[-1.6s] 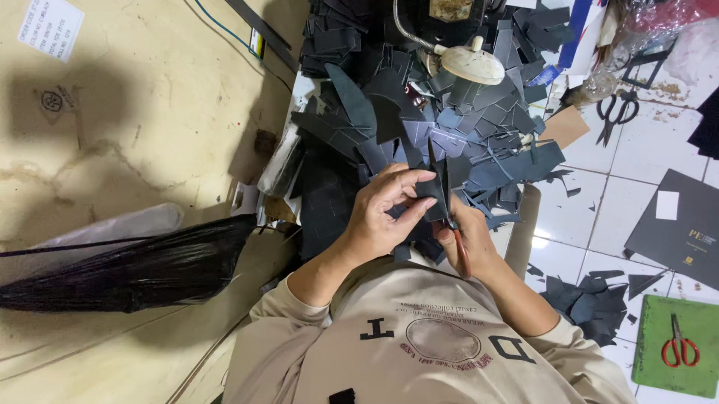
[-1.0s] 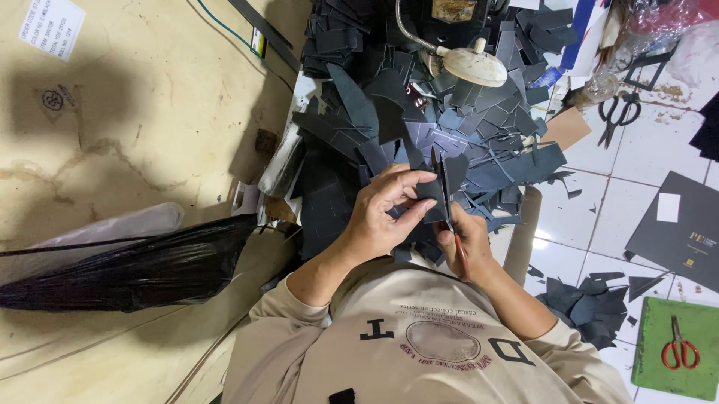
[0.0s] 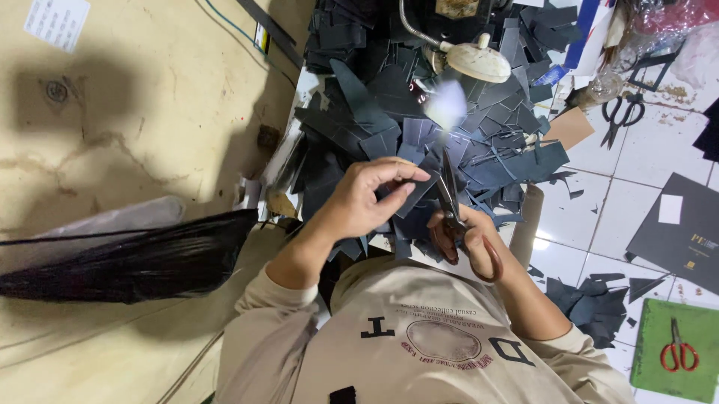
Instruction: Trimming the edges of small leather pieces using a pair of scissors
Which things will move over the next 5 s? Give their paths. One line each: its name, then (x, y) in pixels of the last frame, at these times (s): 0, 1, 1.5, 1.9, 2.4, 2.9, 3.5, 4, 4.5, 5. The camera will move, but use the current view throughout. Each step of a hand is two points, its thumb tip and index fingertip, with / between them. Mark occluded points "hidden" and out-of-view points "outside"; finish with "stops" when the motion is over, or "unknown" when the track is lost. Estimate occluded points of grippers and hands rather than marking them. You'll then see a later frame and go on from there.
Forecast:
large scissors with reddish-brown handles: (455, 218) (447, 215) (450, 218) (449, 218) (447, 218) (448, 222) (449, 218) (487, 193) (490, 200) (493, 198)
small dark leather piece: (416, 194) (412, 197) (414, 197) (416, 204) (417, 208) (416, 208) (420, 211) (410, 187) (384, 157) hidden
left hand: (410, 189)/(424, 177) (402, 194)/(422, 195) (403, 195)/(421, 194) (406, 202)/(426, 202) (407, 208)/(428, 209) (404, 206)/(426, 207) (409, 209)/(431, 209) (408, 189)/(402, 154) (380, 148)/(380, 141) (324, 17)/(299, 4)
right hand: (478, 232)/(431, 231) (452, 239)/(432, 229) (446, 244)/(436, 232) (447, 242)/(440, 239) (447, 249)/(438, 239) (444, 244)/(437, 242) (446, 238)/(446, 244) (496, 197)/(461, 197) (497, 207)/(467, 204) (495, 205)/(469, 201)

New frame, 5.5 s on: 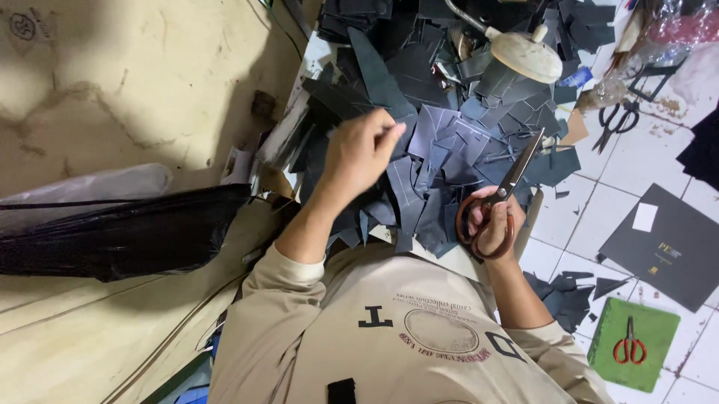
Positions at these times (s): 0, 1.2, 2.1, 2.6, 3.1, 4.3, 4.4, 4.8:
large scissors with reddish-brown handles: (502, 194) (492, 211) (501, 196) (487, 189) (475, 210) (462, 208) stops
wide dark leather panel: hidden hidden (422, 151) (465, 166) (442, 111) (458, 117) (459, 117) (468, 131)
left hand: (406, 133)/(394, 132) (441, 174)/(444, 152) (411, 143)/(410, 137) (442, 209)/(448, 178) (435, 148)/(439, 118) (459, 161)/(459, 126) (455, 159)/(457, 126) (461, 172)/(468, 141)
right hand: (506, 200)/(475, 193) (465, 212)/(469, 210) (478, 195)/(473, 191) (463, 186)/(466, 207) (483, 235)/(447, 197) (457, 234)/(439, 202) (458, 232)/(439, 204) (460, 231)/(444, 212)

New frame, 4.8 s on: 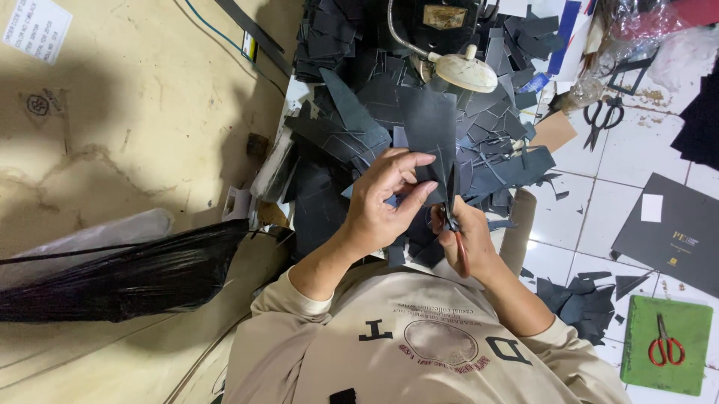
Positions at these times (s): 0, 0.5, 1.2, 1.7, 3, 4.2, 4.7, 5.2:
large scissors with reddish-brown handles: (448, 217) (450, 215) (458, 216) (463, 217) (451, 222) (460, 213) (475, 195) (477, 196)
wide dark leather panel: (431, 144) (433, 144) (443, 158) (448, 167) (414, 198) (416, 198) (370, 122) hidden
left hand: (432, 182)/(432, 153) (435, 181)/(435, 152) (440, 197)/(442, 168) (448, 206)/(450, 177) (407, 201)/(428, 194) (405, 201)/(428, 182) (369, 116)/(365, 112) (328, 48)/(314, 24)
right hand: (442, 237)/(430, 222) (444, 234)/(429, 219) (448, 233)/(438, 228) (453, 229)/(443, 233) (448, 242)/(429, 221) (458, 223)/(439, 218) (487, 202)/(452, 200) (490, 205)/(456, 201)

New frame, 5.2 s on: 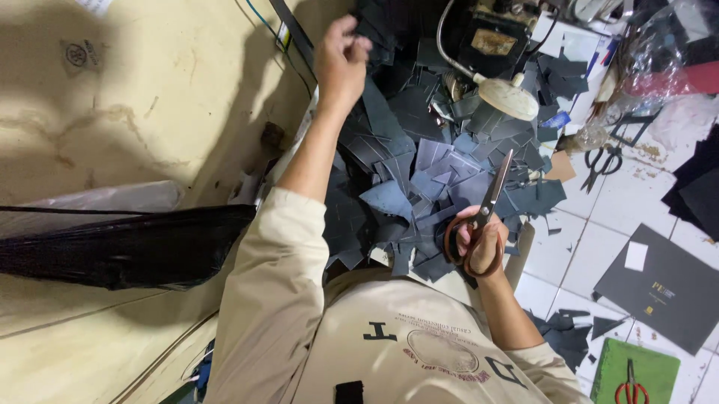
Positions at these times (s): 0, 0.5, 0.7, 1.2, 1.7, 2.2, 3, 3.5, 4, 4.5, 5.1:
large scissors with reddish-brown handles: (484, 212) (489, 212) (487, 209) (476, 211) (498, 222) (487, 230) (509, 218) (521, 225) (520, 236) (529, 236) (535, 228)
pointed leather scrap with blue backing: (386, 199) (387, 196) (390, 192) (441, 244) (456, 224) (431, 206) hidden hidden hidden hidden hidden
dark grey leather strip: hidden hidden hidden hidden hidden hidden hidden hidden (472, 203) (484, 201) (456, 280)
left hand: (360, 45)/(350, 19) (383, 203)/(367, 176) (390, 197)/(387, 181) (433, 259)/(444, 258) (437, 249)/(435, 241) (429, 207)/(432, 189) (430, 244)/(435, 229) (446, 187)/(451, 166) (444, 208)/(455, 192) (470, 206)/(467, 198) (440, 285)/(450, 273)
right hand: (497, 223)/(461, 214) (503, 220)/(465, 212) (498, 216)/(464, 210) (470, 217)/(453, 213) (463, 234)/(473, 219) (455, 237)/(467, 226) (487, 213)/(491, 211) (503, 220)/(503, 219) (502, 233)/(500, 228) (515, 233)/(512, 227) (523, 225)/(520, 220)

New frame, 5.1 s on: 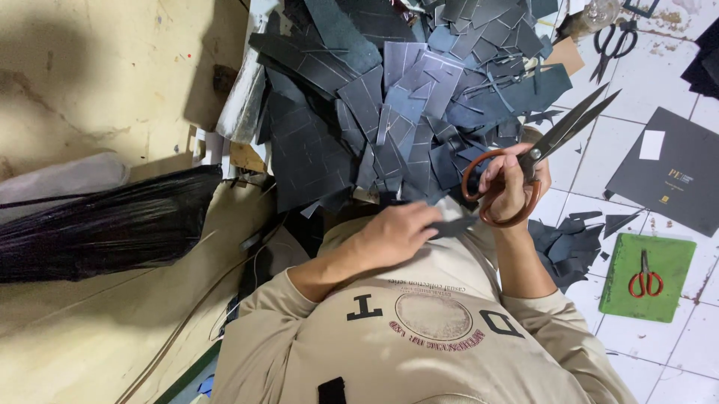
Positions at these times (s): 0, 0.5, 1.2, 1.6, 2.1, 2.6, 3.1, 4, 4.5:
large scissors with reddish-brown handles: (532, 155) (533, 154) (536, 152) (511, 151) (479, 146) (445, 179) (441, 183) (444, 179) (451, 177)
dark grey leather strip: (449, 227) (394, 124) hidden hidden hidden hidden hidden hidden hidden
narrow dark leather strip: hidden hidden hidden (451, 178) (432, 187) (418, 110) (424, 119) (422, 119) (431, 132)
left hand: (433, 234)/(442, 220) (391, 136)/(387, 126) (433, 166)/(433, 146) (428, 187)/(435, 189) (430, 181)/(442, 166) (413, 132)/(414, 107) (423, 143)/(418, 117) (423, 142)/(419, 116) (432, 152)/(430, 129)
right hand: (518, 154)/(514, 148) (516, 151)/(514, 147) (518, 149)/(516, 144) (494, 155)/(483, 150) (453, 154)/(457, 156) (450, 201)/(419, 172) (433, 207)/(418, 173) (439, 204)/(422, 184) (443, 201)/(427, 180)

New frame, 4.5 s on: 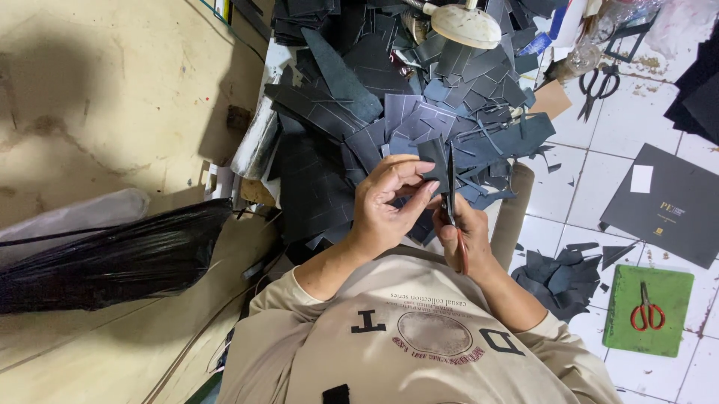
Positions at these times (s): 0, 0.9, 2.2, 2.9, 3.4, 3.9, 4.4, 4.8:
large scissors with reddish-brown handles: (452, 205) (456, 211) (465, 211) (460, 214) (461, 211) (462, 213) (477, 206) (473, 209)
narrow dark leather strip: (433, 165) (442, 177) (448, 190) (450, 192) (450, 193) (450, 193) (438, 178) hidden
left hand: (434, 183)/(431, 163) (437, 194)/(440, 172) (442, 205)/(445, 187) (442, 208)/(445, 188) (442, 207)/(445, 189) (442, 207)/(445, 189) (433, 190)/(435, 168) (444, 78)/(429, 29)
right hand: (445, 229)/(429, 208) (454, 233)/(436, 215) (460, 230)/(444, 225) (461, 232)/(437, 216) (452, 225)/(437, 219) (455, 226)/(434, 219) (493, 228)/(451, 202) (481, 231)/(447, 206)

